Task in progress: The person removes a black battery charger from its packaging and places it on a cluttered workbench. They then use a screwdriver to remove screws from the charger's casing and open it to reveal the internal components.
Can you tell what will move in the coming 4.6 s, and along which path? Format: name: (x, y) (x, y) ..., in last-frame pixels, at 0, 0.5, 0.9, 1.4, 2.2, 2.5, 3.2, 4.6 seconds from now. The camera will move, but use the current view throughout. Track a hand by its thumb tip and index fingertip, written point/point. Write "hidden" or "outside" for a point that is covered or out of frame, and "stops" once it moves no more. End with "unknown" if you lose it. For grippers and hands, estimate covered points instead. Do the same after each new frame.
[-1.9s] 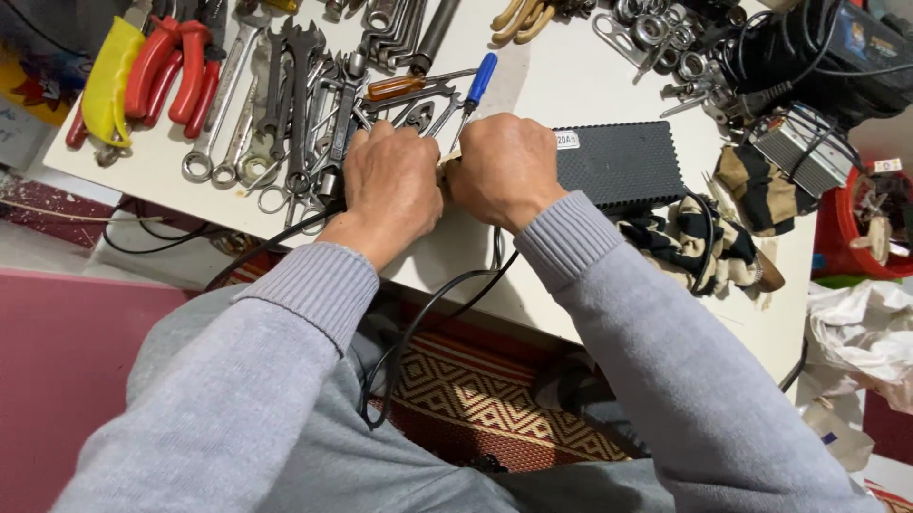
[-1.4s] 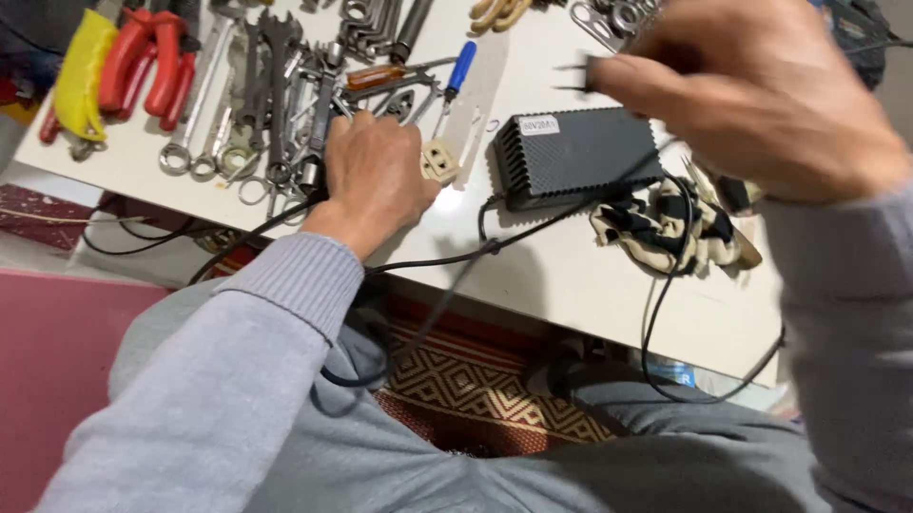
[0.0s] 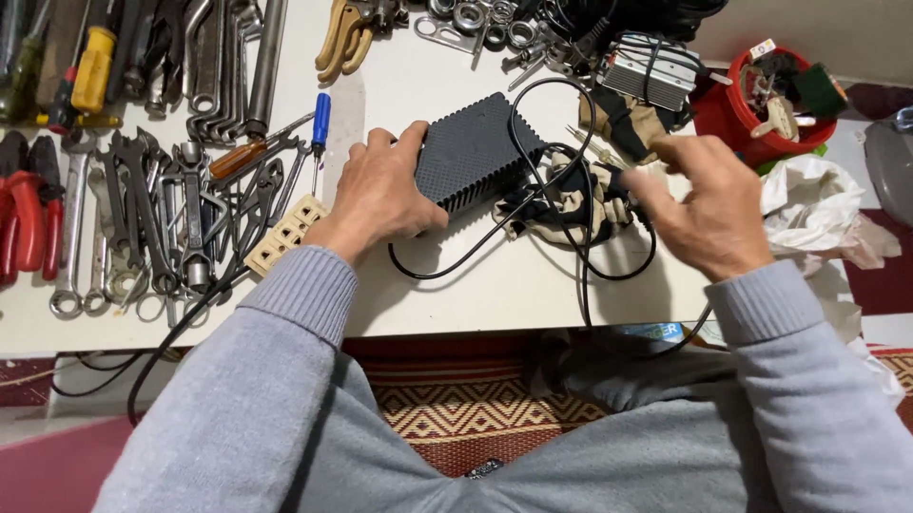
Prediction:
black battery charger with cord: (465, 157) (486, 170) (485, 173) (474, 181) (475, 182) (477, 180) (491, 175) (496, 179)
left hand: (448, 224)/(420, 123) (463, 188)/(418, 148) (479, 162)/(436, 169) (467, 225)/(412, 165) (470, 271)/(416, 167) (463, 278)/(415, 167) (460, 267)/(427, 156) (485, 243)/(450, 155)
right hand: (626, 176)/(651, 154) (538, 209)/(559, 137) (534, 198)/(556, 134) (520, 194)/(558, 131) (524, 228)/(547, 161) (526, 230)/(544, 151) (635, 201)/(653, 188) (661, 219)/(655, 184)

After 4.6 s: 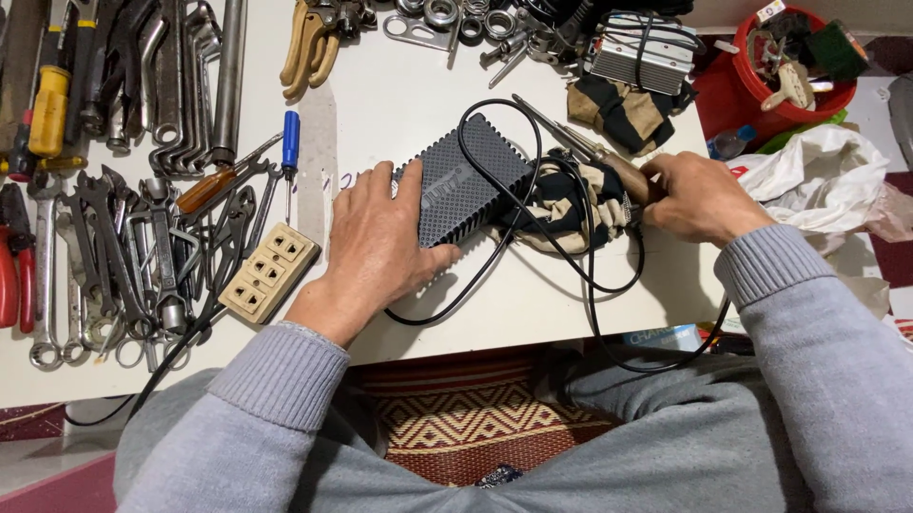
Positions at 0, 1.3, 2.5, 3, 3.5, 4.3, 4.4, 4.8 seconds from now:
black battery charger with cord: (456, 188) (456, 186) (441, 177) (457, 183) (459, 191) (450, 188) (451, 186) (468, 196)
wooden-handled screwdriver: (603, 157) (528, 129) (578, 138) (632, 76) (607, 113) (569, 148) (578, 142) (556, 146)
left hand: (458, 251)/(413, 161) (455, 256)/(412, 164) (451, 205)/(378, 165) (448, 188)/(446, 196) (440, 171)/(448, 188) (411, 173)/(422, 190) (411, 172)/(423, 191) (425, 182)/(435, 202)
right hand: (647, 213)/(641, 173) (498, 197)/(529, 167) (573, 198)/(586, 174) (581, 131)/(624, 134) (559, 174)/(594, 173) (538, 228)/(547, 203) (541, 221)/(549, 198) (518, 223)/(543, 208)

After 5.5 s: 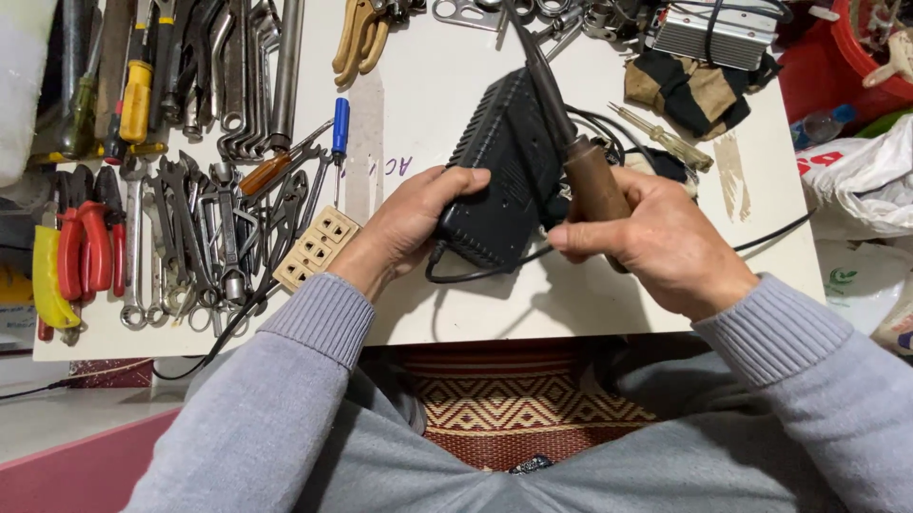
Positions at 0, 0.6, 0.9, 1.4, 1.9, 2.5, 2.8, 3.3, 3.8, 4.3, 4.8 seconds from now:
black battery charger with cord: (506, 171) (505, 164) (501, 162) (495, 155) (489, 162) stops
wooden-handled screwdriver: (576, 148) (520, 214) (533, 196) (531, 179) (638, 195) (574, 154) (561, 155) (514, 146) (445, 122) (448, 122) (477, 115)
left hand: (484, 174)/(492, 183) (480, 173)/(472, 183) (485, 188)/(442, 166) (509, 250)/(430, 162) (499, 252)/(429, 165) (501, 250)/(429, 164) (501, 252)/(429, 164) (501, 253)/(430, 164) (495, 251)/(429, 165) (495, 250)/(427, 163) (504, 252)/(431, 164)
right hand: (548, 244)/(576, 219) (522, 282)/(546, 252) (518, 266)/(546, 244) (527, 244)/(547, 222) (732, 190)/(763, 122) (653, 127)/(699, 68) (634, 130)/(682, 64) (569, 132)/(591, 47) (440, 100)/(440, 17) (443, 87)/(477, 27) (461, 74)/(472, 18)

